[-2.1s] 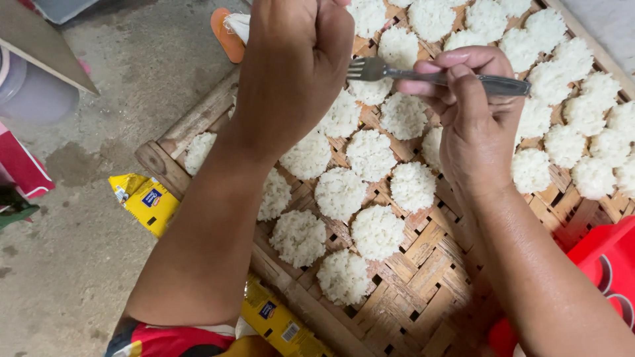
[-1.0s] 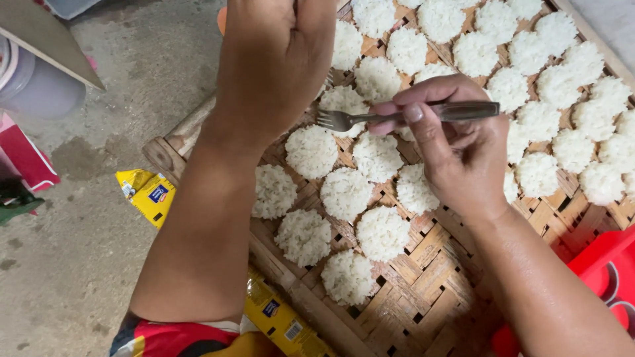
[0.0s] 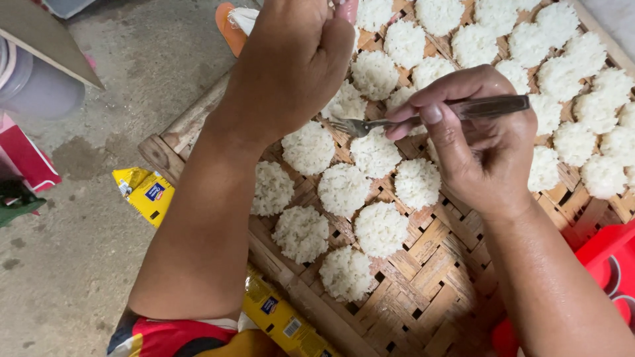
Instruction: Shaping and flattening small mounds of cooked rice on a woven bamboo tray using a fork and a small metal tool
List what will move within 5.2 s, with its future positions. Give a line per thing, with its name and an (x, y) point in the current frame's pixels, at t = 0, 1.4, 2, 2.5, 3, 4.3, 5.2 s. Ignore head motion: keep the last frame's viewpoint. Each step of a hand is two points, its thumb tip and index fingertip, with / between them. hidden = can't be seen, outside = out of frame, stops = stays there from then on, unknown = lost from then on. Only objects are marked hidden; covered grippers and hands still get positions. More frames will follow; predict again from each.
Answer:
metal fork with patterned handle: (429, 115) (473, 103) (456, 96) (455, 95) (470, 78) (456, 86) (458, 84)
metal fork: hidden (355, 41) (353, 52) (355, 57) (352, 62) (335, 60) (335, 63)
left hand: (339, 7)/(318, 27) (373, 10)/(334, 45) (372, 8)/(339, 44) (377, 10)/(344, 45) (378, 13)/(343, 49) (353, 4)/(316, 48) (361, 5)/(321, 45)
right hand: (432, 103)/(422, 105) (494, 84)/(474, 86) (473, 80)/(454, 81) (471, 81)/(456, 79) (496, 61)/(480, 62) (491, 61)/(469, 70) (494, 58)/(474, 65)

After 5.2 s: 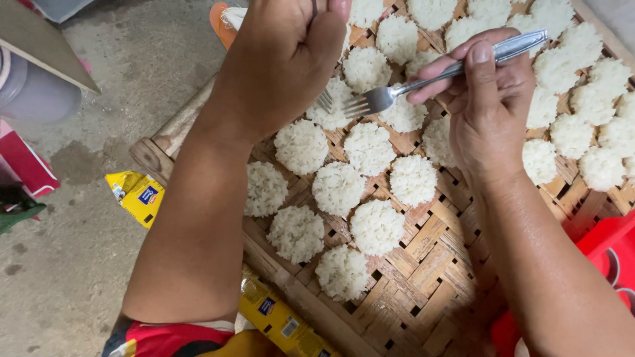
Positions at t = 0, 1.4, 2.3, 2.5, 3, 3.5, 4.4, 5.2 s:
metal fork with patterned handle: (444, 74) (435, 77) (440, 75) (438, 74) (435, 75) (440, 79) (442, 82) (432, 92)
metal fork: (317, 58) (313, 59) (310, 58) (308, 57) (305, 47) (302, 54) (302, 57) (292, 57)
left hand: outside/(302, 40) outside/(294, 42) outside/(294, 45) (318, 6)/(289, 44) outside/(274, 34) outside/(279, 38) (311, 4)/(281, 39) (295, 0)/(261, 38)
right hand: (478, 46)/(459, 55) (467, 49)/(450, 56) (471, 50)/(455, 57) (470, 47)/(454, 56) (462, 50)/(447, 57) (463, 55)/(448, 63) (462, 59)/(447, 65) (456, 72)/(440, 73)

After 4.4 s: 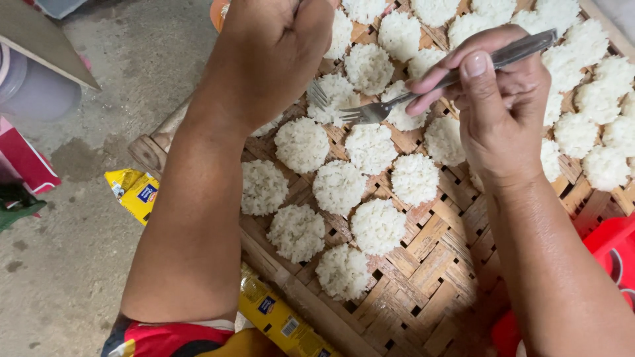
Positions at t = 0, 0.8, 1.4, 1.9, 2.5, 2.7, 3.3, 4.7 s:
metal fork with patterned handle: (449, 80) (438, 90) (447, 77) (450, 74) (581, 88) (563, 107) (530, 117) (537, 111)
metal fork: (306, 54) (296, 53) (301, 55) (313, 55) (329, 31) (381, 37) (447, 74) (450, 73)
left hand: outside/(285, 35) outside/(264, 34) outside/(269, 27) (323, 1)/(291, 39) (328, 9)/(347, 5) (400, 4)/(394, 50) (456, 76)/(465, 82) (460, 79)/(472, 81)
right hand: (470, 56)/(454, 63) (464, 69)/(446, 71) (472, 54)/(458, 56) (478, 51)/(460, 55) outside/(608, 77) (629, 100)/(593, 101) (562, 103)/(559, 104) (559, 103)/(558, 101)

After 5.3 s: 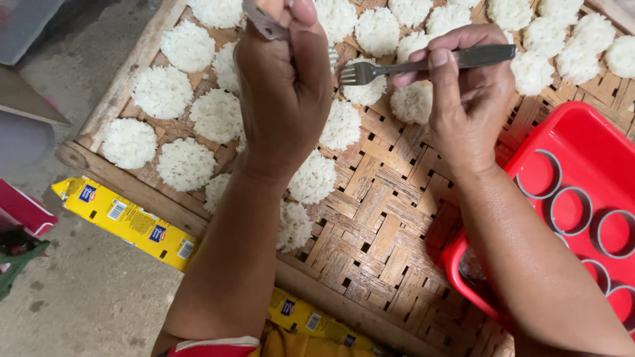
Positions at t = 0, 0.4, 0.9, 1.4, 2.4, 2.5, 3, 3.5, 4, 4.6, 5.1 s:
metal fork with patterned handle: (427, 65) (442, 63) (488, 54) (476, 57) (470, 58) (474, 58) (472, 58) (479, 61) (484, 63) (471, 63) (482, 61)
metal fork: (286, 36) (311, 39) (337, 53) (336, 51) (344, 55) (338, 53) (332, 49) (348, 57) (343, 58) (349, 63) (343, 59)
left hand: (301, 17)/(317, 25) (323, 47)/(334, 43) (360, 54)/(362, 63) (354, 45)/(359, 51) (360, 49)/(367, 60) (352, 49)/(362, 50) (349, 48)/(363, 44) (371, 52)/(378, 61) (356, 54)/(364, 56) (372, 60)/(373, 72) (362, 55)/(370, 62)
right hand: (441, 44)/(441, 48) (461, 40)/(470, 37) (520, 27)/(522, 32) (507, 31)/(507, 35) (499, 37)/(500, 41) (502, 37)/(503, 42) (503, 38)/(505, 38) (506, 37)/(506, 38) (514, 38)/(515, 43) (496, 39)/(499, 40) (512, 36)/(513, 43)

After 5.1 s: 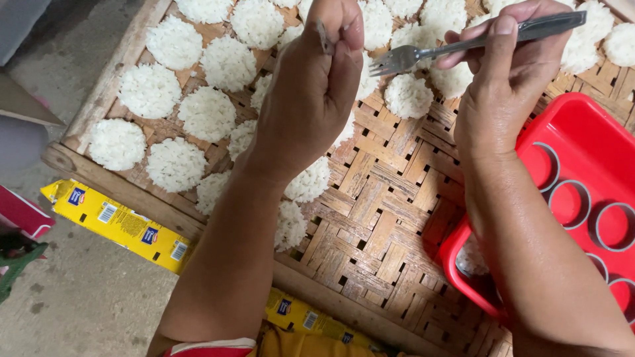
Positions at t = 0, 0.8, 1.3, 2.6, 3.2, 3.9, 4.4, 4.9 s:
metal fork with patterned handle: (476, 43) (465, 38) (468, 40) (448, 48) (448, 45) (446, 39) (431, 127) (455, 115)
metal fork: (326, 45) (337, 49) (324, 39) (301, 35) (308, 32) (298, 30) (297, 60) (328, 65)
left hand: (347, 39)/(355, 47) (355, 38)/(361, 50) (339, 33)/(346, 38) (315, 38)/(328, 33) (322, 37)/(334, 33) (312, 33)/(322, 33) (312, 20)/(294, 67) (334, 36)/(341, 57)
right hand: (507, 14)/(509, 22) (492, 17)/(494, 18) (497, 15)/(500, 19) (472, 22)/(475, 22) (473, 18)/(474, 20) (467, 13)/(470, 10) (465, 116)/(475, 113) (492, 106)/(499, 103)

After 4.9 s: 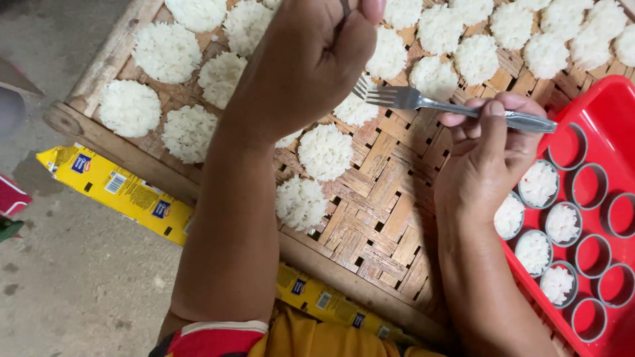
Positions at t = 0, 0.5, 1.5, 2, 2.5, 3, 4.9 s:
metal fork with patterned handle: (460, 110) (463, 113) (446, 105) (445, 103) (431, 95) (421, 99) (441, 139)
metal fork: (352, 42) (351, 46) (323, 46) (316, 47) (321, 39) (305, 38) (323, 60)
left hand: (364, 11)/(367, 35) (363, 20)/(372, 31) (342, 1)/(303, 49) outside/(286, 43) outside/(287, 40) (321, 8)/(287, 45) (334, 12)/(300, 39)
right hand: (497, 104)/(504, 102) (497, 103)/(507, 105) (480, 100)/(487, 100) (481, 99)/(488, 99) (463, 96)/(471, 96) (446, 89)/(451, 92) (470, 139)/(472, 141)

